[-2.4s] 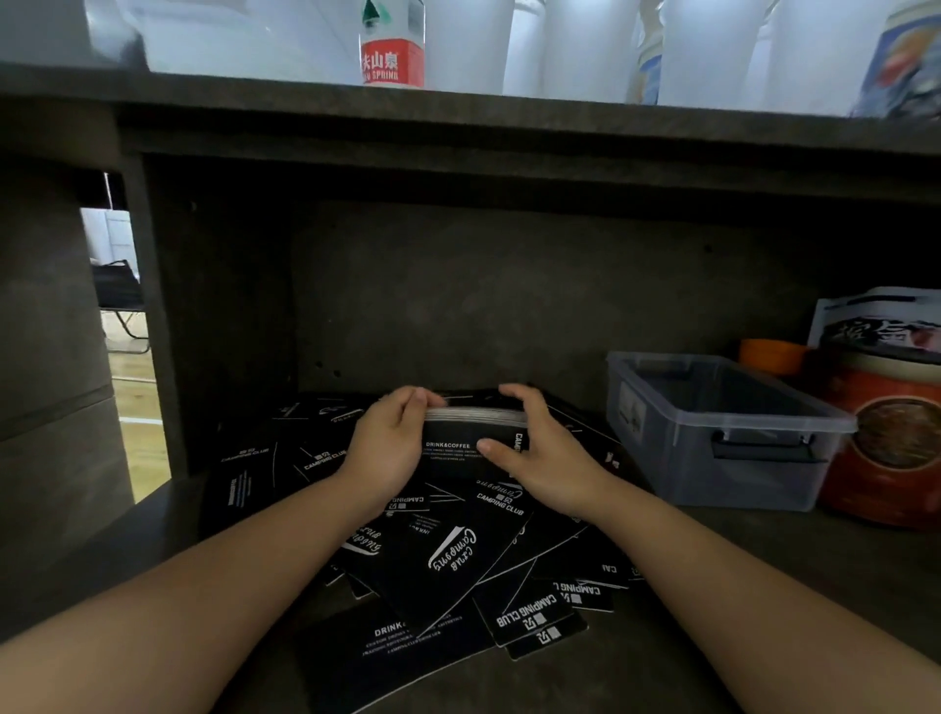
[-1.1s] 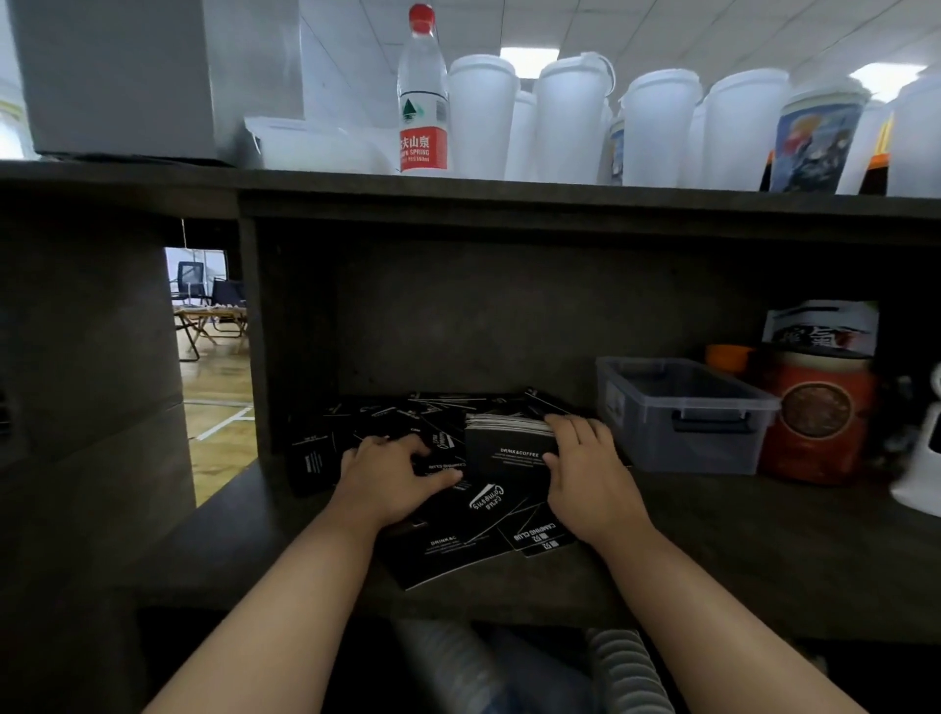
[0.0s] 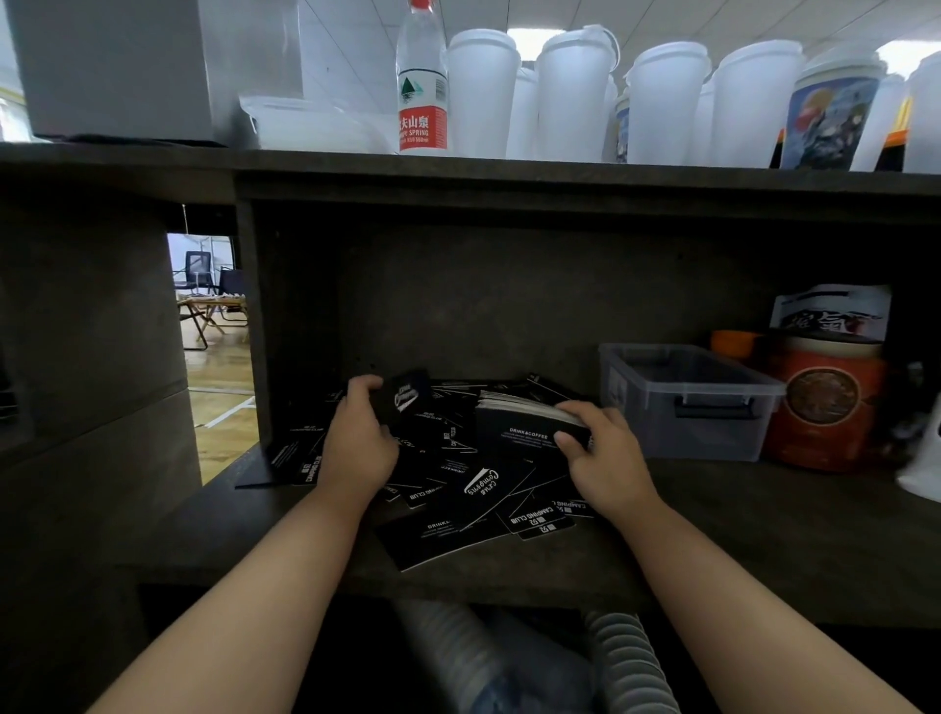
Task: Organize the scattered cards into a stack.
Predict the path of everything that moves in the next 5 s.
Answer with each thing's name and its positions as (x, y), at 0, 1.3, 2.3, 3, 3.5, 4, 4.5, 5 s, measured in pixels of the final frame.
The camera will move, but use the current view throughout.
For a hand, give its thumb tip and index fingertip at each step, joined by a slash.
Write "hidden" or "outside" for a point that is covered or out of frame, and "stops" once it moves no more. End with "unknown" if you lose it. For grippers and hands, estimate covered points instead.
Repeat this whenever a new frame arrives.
stack of black cards: (529, 424) (531, 427) (529, 428) (529, 430) (528, 422) (517, 430) (510, 434) (524, 423)
black printed card: hidden (282, 484) (399, 416) (429, 364) (473, 427) hidden hidden hidden
left hand: (384, 425)/(374, 377) (341, 450)/(270, 439) (383, 418)/(376, 399) (399, 399)/(399, 386) (430, 421)/(417, 386) (475, 446)/(487, 383) (450, 428)/(451, 384) (439, 448)/(409, 417)
right hand: (558, 430)/(558, 399) (566, 423)/(565, 394) (564, 425)/(565, 394) (568, 423)/(564, 392) (527, 449)/(555, 393) (542, 440)/(544, 391) (527, 449)/(544, 406) (543, 435)/(564, 395)

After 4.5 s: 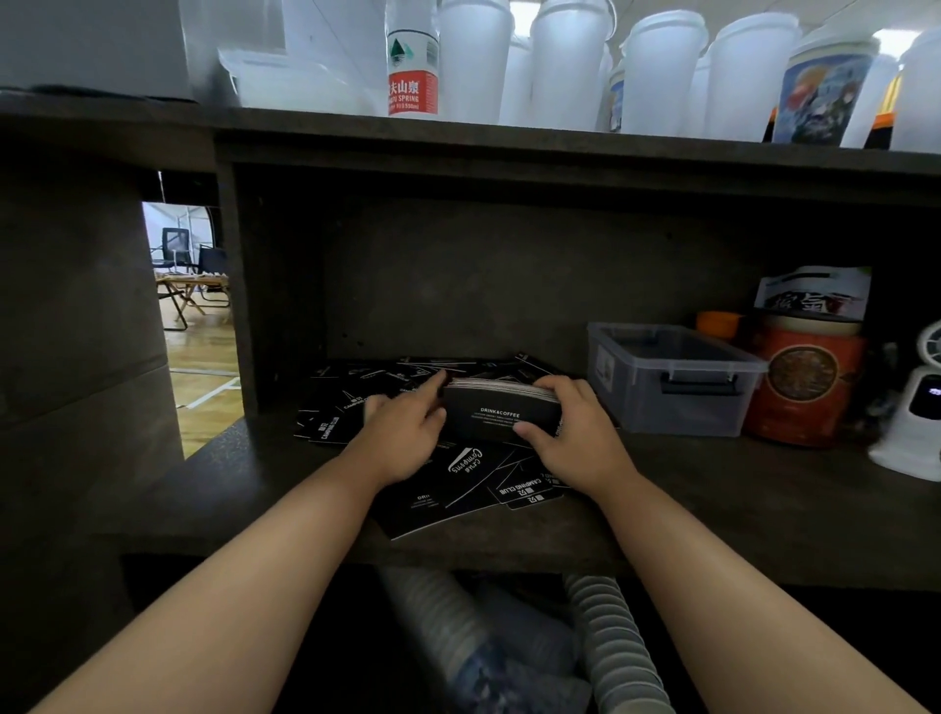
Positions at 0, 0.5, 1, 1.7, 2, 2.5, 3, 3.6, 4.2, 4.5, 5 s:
stack of black cards: (498, 408) (513, 397) (517, 403) (520, 400) (524, 405) (492, 401) (491, 413) (506, 396) (508, 404) (506, 405) (516, 408)
black printed card: hidden hidden hidden (450, 406) (465, 384) hidden hidden hidden hidden hidden hidden
black printed card: hidden hidden hidden hidden hidden hidden hidden hidden hidden (384, 403) (433, 412)
left hand: (439, 402)/(440, 359) (427, 422)/(397, 392) (414, 418)/(352, 393) (403, 391)/(399, 381) (412, 376)/(409, 368) (446, 393)/(434, 327) (447, 399)/(446, 353) (380, 415)/(308, 399) (357, 418)/(298, 397) (354, 385)/(326, 359) (388, 373)/(394, 372)
right hand: (516, 423)/(533, 381) (532, 409)/(553, 370) (533, 414)/(556, 377) (544, 410)/(538, 370) (516, 412)/(538, 374) (530, 410)/(523, 368) (525, 414)/(524, 360) (534, 395)/(546, 367) (536, 401)/(547, 378) (545, 407)/(553, 375) (552, 403)/(553, 377)

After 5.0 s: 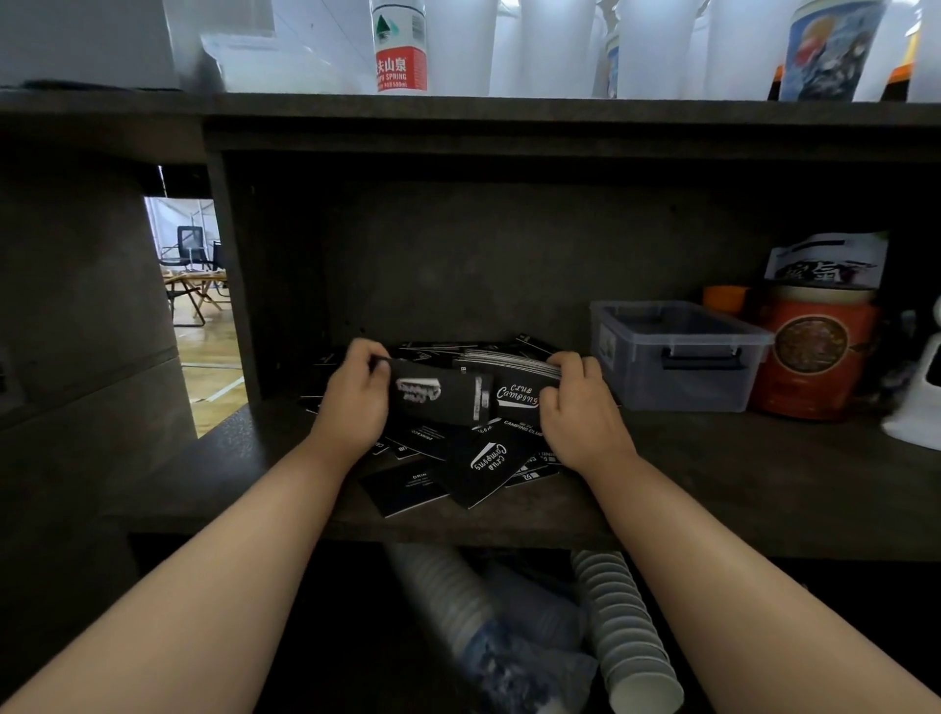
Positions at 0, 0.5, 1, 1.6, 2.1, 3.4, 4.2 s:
stack of black cards: (513, 387) (506, 385) (510, 385) (489, 388) (483, 396) (490, 390) (498, 396)
black printed card: (429, 393) (436, 410) (442, 401) (471, 400) hidden hidden hidden
left hand: (383, 356)/(389, 354) (386, 387)/(410, 382) (405, 385)/(392, 342) (444, 379)/(415, 370) (445, 389)/(439, 338) (483, 391)/(424, 326) (498, 417)/(447, 351)
right hand: (549, 381)/(550, 355) (552, 378)/(549, 354) (550, 379)/(551, 356) (513, 385)/(519, 354) (503, 396)/(516, 353) (517, 387)/(525, 348) (515, 400)/(573, 326)

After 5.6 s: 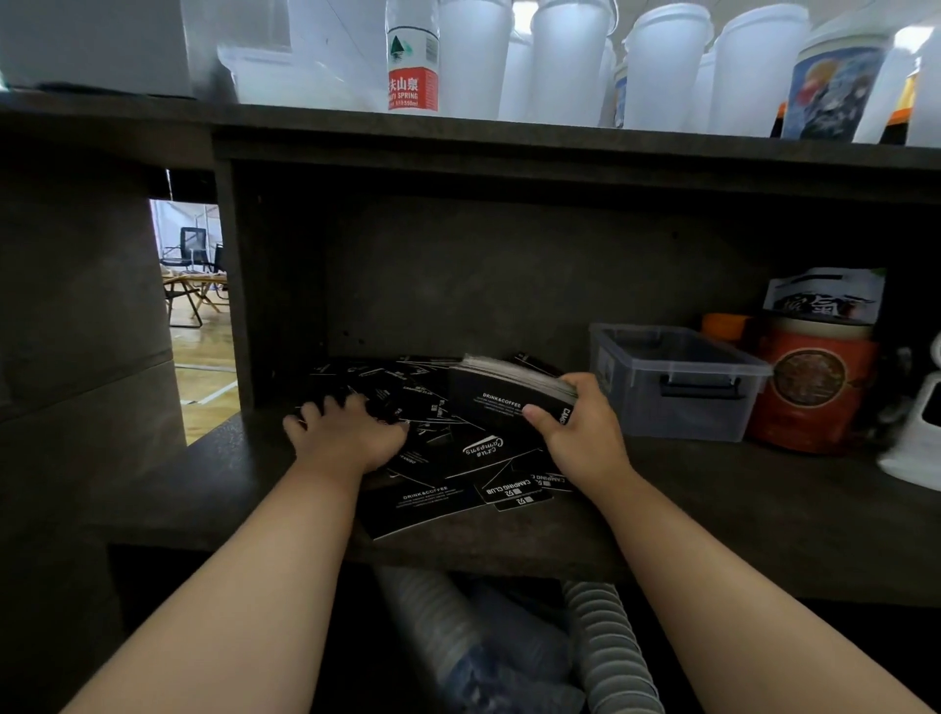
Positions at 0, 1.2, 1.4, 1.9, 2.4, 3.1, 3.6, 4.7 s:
stack of black cards: (509, 396) (496, 411) (494, 411) (522, 392) (508, 405) (510, 406) (507, 407) (522, 402)
black printed card: hidden hidden hidden hidden hidden (402, 430) (351, 399) (424, 410)
left hand: (403, 419)/(352, 390) (445, 407)/(424, 356) (446, 412)/(426, 355) (422, 411)/(401, 375) (416, 420)/(370, 385) (330, 342)/(341, 407) (275, 351)/(305, 401) (375, 398)/(372, 355)
right hand: (525, 405)/(551, 380) (514, 408)/(539, 376) (512, 410)/(543, 367) (550, 389)/(568, 367) (537, 398)/(551, 380) (537, 398)/(551, 378) (536, 398)/(550, 378) (542, 394)/(557, 375)

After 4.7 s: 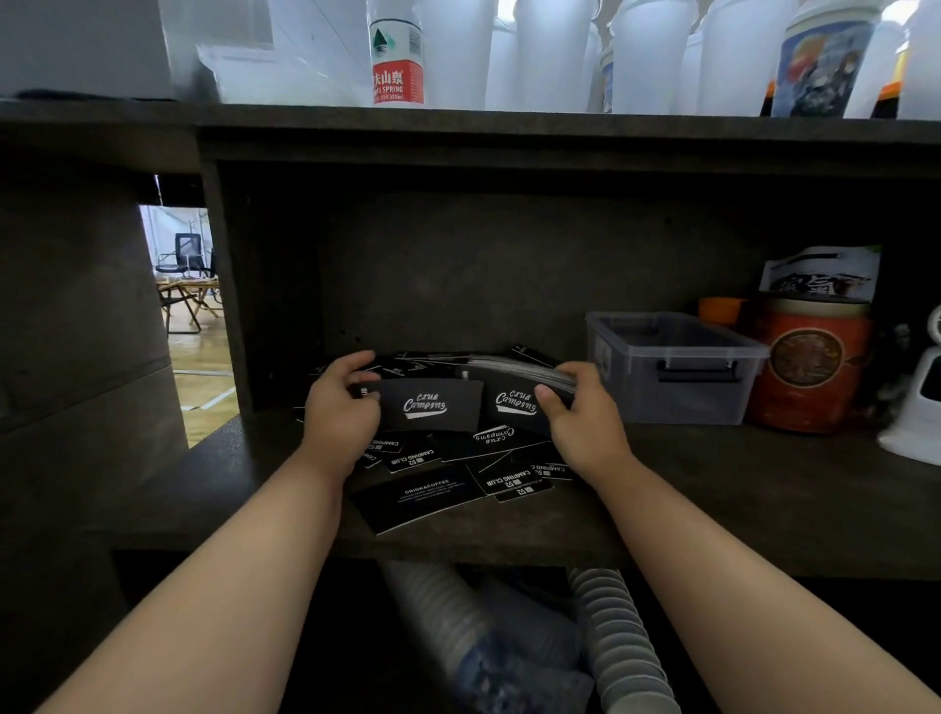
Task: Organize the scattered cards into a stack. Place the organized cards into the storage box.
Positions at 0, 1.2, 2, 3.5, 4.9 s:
stack of black cards: (519, 393) (485, 406) (482, 414) (644, 282) (647, 346)
left hand: (372, 395)/(368, 353) (466, 398)/(444, 360) (437, 385)/(448, 357) (405, 315)/(417, 337) (394, 314)/(415, 338)
right hand: (539, 384)/(554, 365) (500, 411)/(534, 337) (488, 415)/(497, 381) (655, 294)/(650, 277) (617, 245)/(614, 238)

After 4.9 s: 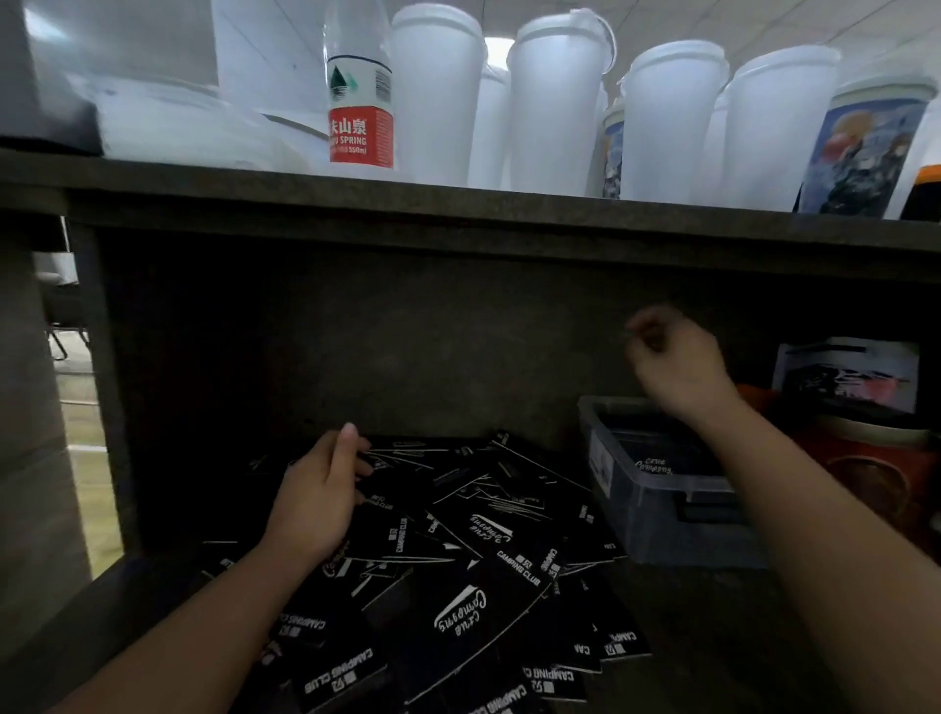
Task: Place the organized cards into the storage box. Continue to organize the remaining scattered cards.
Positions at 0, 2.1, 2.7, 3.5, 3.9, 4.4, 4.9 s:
black card with script logo: hidden (311, 585) (418, 486) (394, 435) (437, 502) (421, 475) (399, 445)
black card with small text: hidden (440, 506) (480, 479) (464, 479) (475, 466) hidden hidden
black printed card: hidden hidden hidden (491, 538) (491, 538) (491, 538) (480, 495)
left hand: (346, 422)/(374, 446) (259, 602)/(282, 579) (434, 516)/(439, 490) (364, 465)/(367, 448) (390, 500)/(404, 474) (387, 475)/(380, 472) (365, 455)/(366, 452)
right hand: (627, 338)/(623, 329) (478, 500)/(478, 493) (515, 472)/(514, 467) (502, 482)/(508, 460) (510, 469)/(512, 453) (484, 509)/(495, 447) (499, 485)/(486, 490)

